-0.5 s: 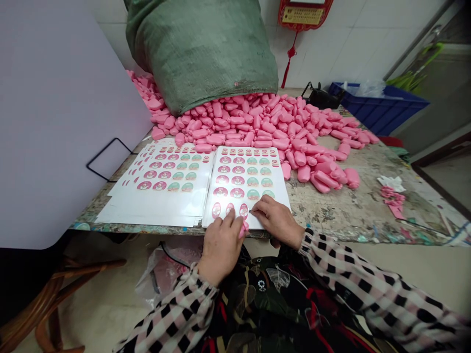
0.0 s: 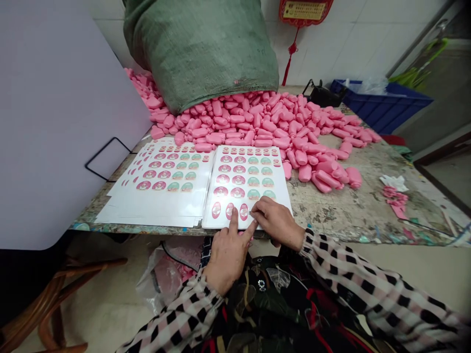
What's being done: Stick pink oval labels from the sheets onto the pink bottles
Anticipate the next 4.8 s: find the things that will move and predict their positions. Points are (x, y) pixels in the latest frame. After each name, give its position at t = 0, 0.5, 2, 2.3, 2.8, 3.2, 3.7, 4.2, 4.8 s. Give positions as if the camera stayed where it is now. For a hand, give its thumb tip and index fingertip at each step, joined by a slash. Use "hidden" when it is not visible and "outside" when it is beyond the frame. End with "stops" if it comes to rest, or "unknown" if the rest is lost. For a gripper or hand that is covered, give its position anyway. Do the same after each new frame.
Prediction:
pink plastic bottle: hidden hidden hidden hidden hidden hidden hidden (225, 235) (248, 220)
pink oval label: (244, 212) (244, 212) (244, 212) (244, 212) (243, 212) (243, 211) (254, 200) (258, 197) (251, 222)
left hand: (246, 240)/(256, 218) (243, 241)/(256, 219) (243, 240)/(256, 220) (242, 240)/(256, 219) (242, 240)/(256, 219) (242, 241)/(256, 220) (244, 240)/(257, 220) (233, 233)/(237, 219) (242, 195)/(260, 200)
right hand: (254, 213)/(255, 215) (253, 215)/(253, 216) (253, 208)/(254, 210) (251, 209)/(252, 211) (247, 208)/(253, 210) (246, 208)/(252, 208) (259, 198)/(264, 201) (263, 196)/(266, 199) (259, 217)/(264, 220)

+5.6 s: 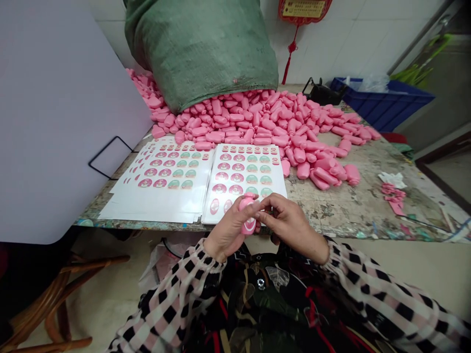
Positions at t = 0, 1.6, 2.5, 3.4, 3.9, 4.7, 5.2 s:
pink plastic bottle: hidden hidden (286, 202) (233, 233) (234, 233) hidden hidden
small metal blade tool: hidden hidden hidden (236, 201) (235, 202) (235, 207) (234, 212)
right hand: (257, 213)/(259, 214) (337, 177)/(339, 161) (298, 209)/(292, 200) (238, 200)/(240, 201) (236, 200)/(239, 202) (238, 207)/(239, 210) (238, 211)/(238, 215)

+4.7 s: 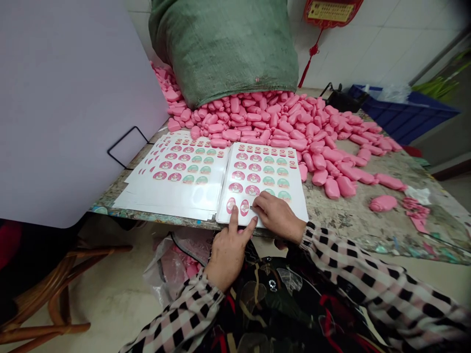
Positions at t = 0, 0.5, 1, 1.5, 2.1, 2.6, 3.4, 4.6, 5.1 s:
pink plastic bottle: hidden hidden hidden hidden hidden hidden (258, 217) (260, 220) (211, 243)
pink oval label: (244, 207) (244, 207) (244, 207) (244, 207) (245, 207) (254, 199) (261, 216) (260, 222) (207, 241)
left hand: (241, 236)/(256, 217) (242, 236)/(256, 216) (243, 236)/(256, 217) (242, 236)/(256, 218) (243, 236)/(256, 216) (244, 238)/(255, 218) (251, 192)/(270, 196) (276, 216)/(267, 207) (224, 235)/(218, 228)
right hand: (256, 207)/(256, 211) (255, 212)/(254, 215) (255, 206)/(255, 208) (256, 204)/(257, 207) (251, 204)/(255, 206) (259, 196)/(265, 198) (271, 212)/(275, 216) (272, 222)/(272, 224) (327, 190)/(329, 189)

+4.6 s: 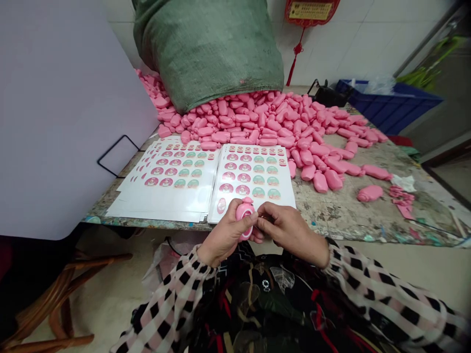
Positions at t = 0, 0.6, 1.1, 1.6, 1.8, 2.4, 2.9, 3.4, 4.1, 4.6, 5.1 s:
pink plastic bottle: (245, 219) (200, 244) hidden hidden hidden hidden hidden hidden hidden hidden hidden
pink plastic bottle: (320, 181) (320, 181) (318, 175) (247, 214) (226, 235) (226, 235) (228, 234) (231, 234) hidden hidden hidden
pink oval label: (247, 221) (198, 242) hidden hidden hidden hidden hidden hidden hidden hidden hidden
small metal blade tool: hidden hidden hidden hidden (247, 230) (230, 199) (230, 201) (230, 202) (229, 206) stops
left hand: (259, 214)/(253, 205) (213, 236)/(209, 229) (183, 271)/(184, 268) (234, 219)/(238, 208) (232, 221)/(234, 217) (225, 237)/(228, 218) (224, 237)/(228, 218) (227, 237)/(233, 215) stops
right hand: (258, 220)/(259, 222) (313, 185)/(316, 183) (318, 183)/(324, 180) (253, 214)/(247, 199) (238, 229)/(232, 215) (232, 200)/(232, 200) (232, 201)/(234, 203) (233, 201)/(235, 203) (232, 206)/(234, 208) (230, 212)/(231, 215) (229, 208)/(230, 211)

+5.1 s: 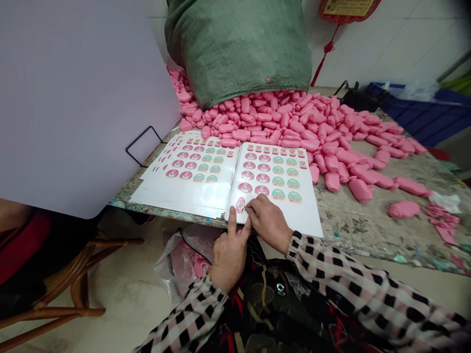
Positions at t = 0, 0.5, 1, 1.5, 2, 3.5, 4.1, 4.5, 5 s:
pink plastic bottle: hidden hidden hidden hidden hidden (264, 219) (268, 220) (263, 210) (193, 260)
pink oval label: (241, 205) (241, 205) (241, 205) (241, 205) (240, 199) (269, 221) (270, 225) (266, 216) (191, 261)
small metal blade tool: (246, 208) (247, 197) (248, 204) hidden hidden hidden hidden (297, 215) (304, 225)
left hand: (241, 237)/(252, 214) (243, 236)/(252, 216) (243, 236)/(252, 215) (241, 236)/(251, 215) (241, 237)/(251, 215) (257, 194)/(274, 201) (272, 201)/(275, 203) (275, 203)/(267, 197) (208, 256)/(200, 256)
right hand: (249, 207)/(248, 210) (248, 197)/(249, 200) (252, 204)/(252, 207) (245, 201)/(250, 205) (243, 195)/(250, 195) (276, 218)/(281, 220) (278, 219)/(281, 221) (300, 218)/(297, 219) (402, 196)/(404, 199)

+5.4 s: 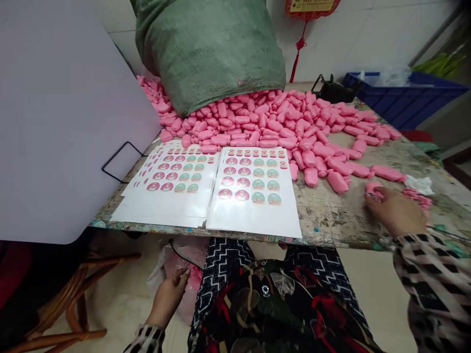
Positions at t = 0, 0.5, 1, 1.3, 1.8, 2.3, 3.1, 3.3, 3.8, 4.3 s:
pink plastic bottle: (374, 191) (262, 247) (248, 267) (240, 261) (237, 264) (237, 237) (142, 238) (135, 234) (134, 229) (138, 220)
white sticker sheet: (252, 186) (252, 186) (252, 186) (252, 186) (252, 186) (248, 186) (166, 191) (169, 190) (164, 186) (168, 182)
small metal blade tool: (282, 236) (289, 250) (262, 255) (263, 217) (260, 216) (255, 217) (270, 220) (273, 222) (275, 224) (278, 226)
left hand: (189, 270)/(191, 274) (248, 259)/(253, 242) (255, 272)/(263, 260) (238, 261)/(248, 236) (239, 261)/(248, 239) (256, 233)/(247, 215) (161, 228)/(163, 220) (155, 224)/(160, 218) (150, 218)/(154, 211) (156, 213)/(160, 207)
right hand: (364, 196)/(368, 192) (278, 251)/(273, 247) (255, 260)/(252, 254) (267, 217)/(266, 217) (264, 217)/(265, 220) (261, 218)/(260, 221) (277, 223)/(273, 224) (280, 225)/(276, 226) (282, 226)/(279, 229) (285, 229)/(282, 231)

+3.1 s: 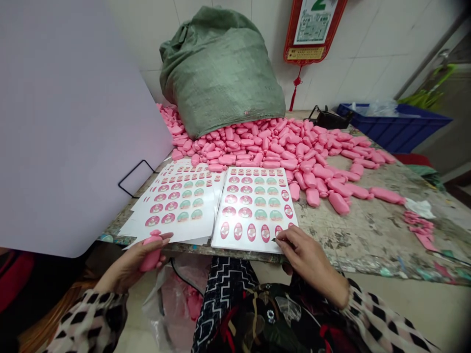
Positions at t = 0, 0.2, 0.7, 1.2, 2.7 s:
pink plastic bottle: (151, 253) (145, 249) (144, 243) (148, 234) (287, 189)
white sticker sheet: (175, 207) (178, 206) (173, 202) (178, 198) (183, 195)
small metal blade tool: (275, 239) (278, 241) (280, 243) (283, 246) (291, 190)
left hand: (170, 243)/(171, 236) (164, 240)/(168, 233) (160, 233)/(163, 227) (165, 228)/(168, 223) (287, 199)/(281, 196)
right hand: (282, 243)/(278, 244) (285, 244)/(281, 246) (287, 246)/(284, 248) (290, 249)/(287, 251) (294, 191)/(294, 193)

